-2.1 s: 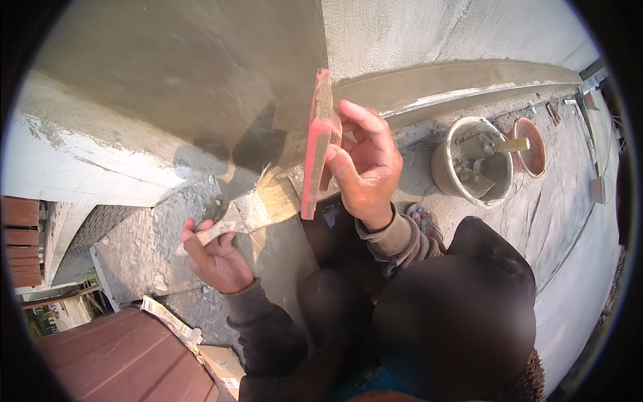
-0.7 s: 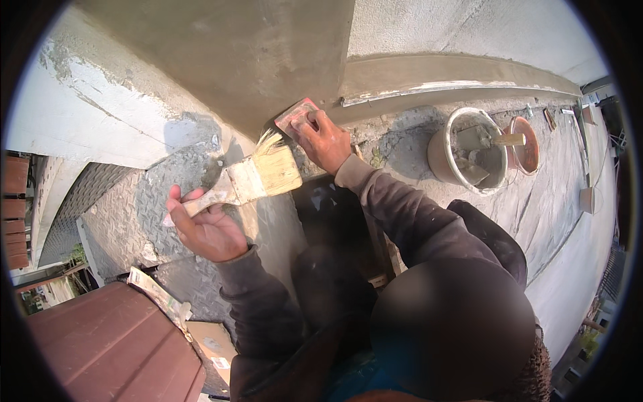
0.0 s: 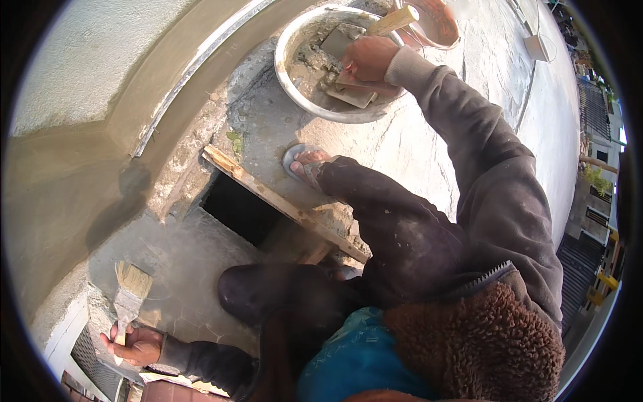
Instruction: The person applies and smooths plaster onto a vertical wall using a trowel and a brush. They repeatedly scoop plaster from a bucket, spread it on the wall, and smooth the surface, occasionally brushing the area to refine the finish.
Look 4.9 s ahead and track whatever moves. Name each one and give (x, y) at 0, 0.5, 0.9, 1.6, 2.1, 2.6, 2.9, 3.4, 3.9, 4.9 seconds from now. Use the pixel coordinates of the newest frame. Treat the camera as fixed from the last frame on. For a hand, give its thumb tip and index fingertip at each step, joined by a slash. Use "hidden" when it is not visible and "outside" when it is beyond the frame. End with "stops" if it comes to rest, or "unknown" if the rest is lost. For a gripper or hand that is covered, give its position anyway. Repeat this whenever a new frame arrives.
small red plastering float: (364, 80) (326, 92) (337, 77) (47, 135) hidden (62, 154) (110, 127) (87, 232) (49, 210) (27, 242)
wooden-handled paintbrush: (128, 301) (127, 311) (131, 308) (141, 288) (139, 288) (140, 291) (139, 289) (136, 298) stops
left hand: (109, 346)/(100, 330) (109, 353)/(99, 338) (112, 348)/(103, 337) (117, 335)/(110, 317) (117, 334)/(110, 315) (115, 338)/(108, 319) (114, 338)/(108, 318) (117, 351)/(110, 334) stops
right hand: (359, 72)/(353, 68) (323, 84)/(316, 77) (328, 70)/(329, 63) (67, 130)/(36, 111) unknown

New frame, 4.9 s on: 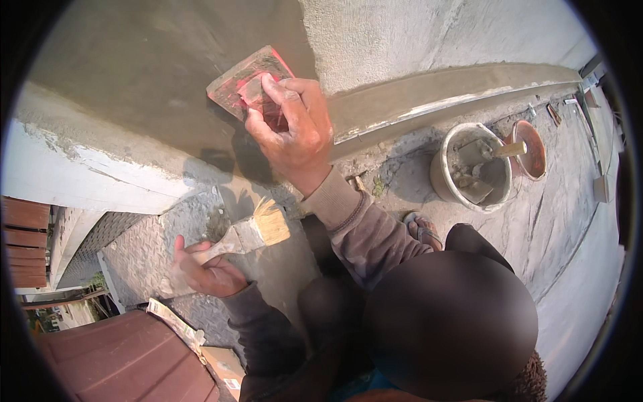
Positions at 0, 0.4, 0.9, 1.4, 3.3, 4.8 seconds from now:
small red plastering float: (252, 87) (283, 89) (266, 57) (320, 134) hidden (372, 88)
wooden-handled paintbrush: (243, 236) (244, 232) (245, 232) (243, 236) (252, 227) (296, 227)
left hand: (182, 258)/(176, 239) (177, 254)/(178, 235) (179, 253)/(182, 234) (176, 256)/(174, 235) (180, 244)/(188, 225) (230, 226)/(229, 205)
right hand: (258, 105)/(265, 73) (286, 109)/(298, 85) (280, 24)/outside (317, 143)/(326, 127) outside (381, 89)/(377, 55)

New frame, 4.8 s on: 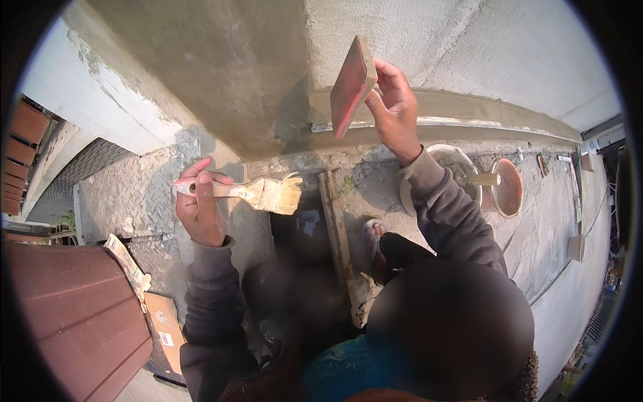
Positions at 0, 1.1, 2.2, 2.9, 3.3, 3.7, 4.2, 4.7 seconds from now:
small red plastering float: (353, 86) (336, 64) (321, 23) (320, 42) (281, 46) (277, 83) (279, 90) (294, 181)
wooden-handled paintbrush: (257, 193) (304, 201) (303, 200) (289, 196) (276, 215) (258, 216) (247, 210) (229, 200)
left hand: (200, 174)/(204, 159) (265, 186)/(270, 178) (260, 184)/(267, 176) (230, 191)/(238, 180) (213, 209)/(216, 193) (190, 223)/(193, 205) (181, 230)/(185, 208) (183, 223)/(193, 211)
right hand: (360, 89)/(365, 60) (345, 68)/(352, 46) (325, 14)/outside (334, 26)/outside (302, 1)/outside (277, 84)/(281, 74) (276, 98)/(283, 82) (301, 186)/(305, 162)

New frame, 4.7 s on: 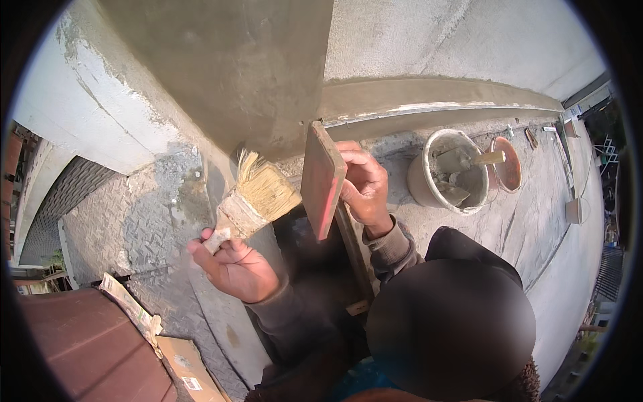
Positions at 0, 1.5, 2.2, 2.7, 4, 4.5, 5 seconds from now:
small red plastering float: (323, 179) (306, 92) (298, 143) (287, 110) (389, 54) (331, 60) (331, 66)
wooden-handled paintbrush: (241, 213) (238, 230) (235, 236) (226, 243) (282, 193) stops
left hand: (190, 249)/(199, 233) (173, 276)/(192, 262) (200, 268)/(178, 258) (192, 282)/(163, 275) (220, 209)/(218, 203) (221, 216)/(220, 209) (225, 212)/(221, 205)
right hand: (332, 184)/(333, 156) (306, 87)/(313, 61) (297, 147)/(309, 128) (283, 117)/(293, 98) (402, 63)/(407, 29) (338, 69)/(338, 41) (338, 69)/(337, 44)

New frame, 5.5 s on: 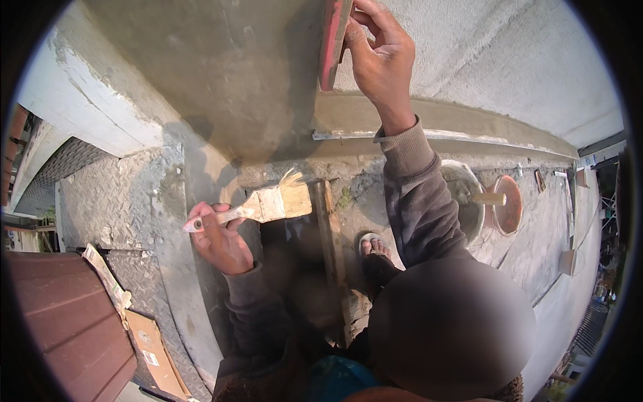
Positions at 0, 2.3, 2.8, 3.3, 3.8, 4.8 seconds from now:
small red plastering float: (335, 36) (284, 8) (324, 93) (321, 76) (312, 44) outside
wooden-handled paintbrush: (263, 205) (233, 222) (223, 223) (261, 214) (259, 208) (250, 214)
left hand: (202, 210)/(201, 202) (165, 234)/(165, 221) (157, 240)/(157, 225) (196, 213)/(195, 202) (196, 210)/(196, 199) (188, 218)/(190, 205)
right hand: (352, 19)/outside outside (333, 105)/(346, 57) (327, 75)/(327, 49) unknown

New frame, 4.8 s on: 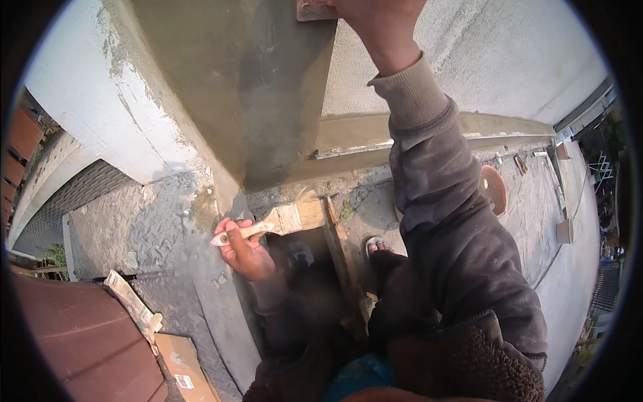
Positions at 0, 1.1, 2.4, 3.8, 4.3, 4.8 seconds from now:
small red plastering float: (315, 9) (435, 214) (322, 148) (317, 126) (344, 198) (308, 133)
wooden-handled paintbrush: (282, 219) (286, 223) (293, 243) (285, 243) (292, 215) (270, 218)
left hand: (226, 226)/(225, 216) (254, 208)/(239, 199) (246, 225)/(233, 216) (220, 239)/(211, 222) (247, 230)/(233, 225) (226, 248)/(232, 241)
right hand: outside (435, 208)/(436, 203) (323, 157)/(334, 136) (311, 131)/(322, 115) (356, 196)/(357, 172) (301, 135)/(323, 119)

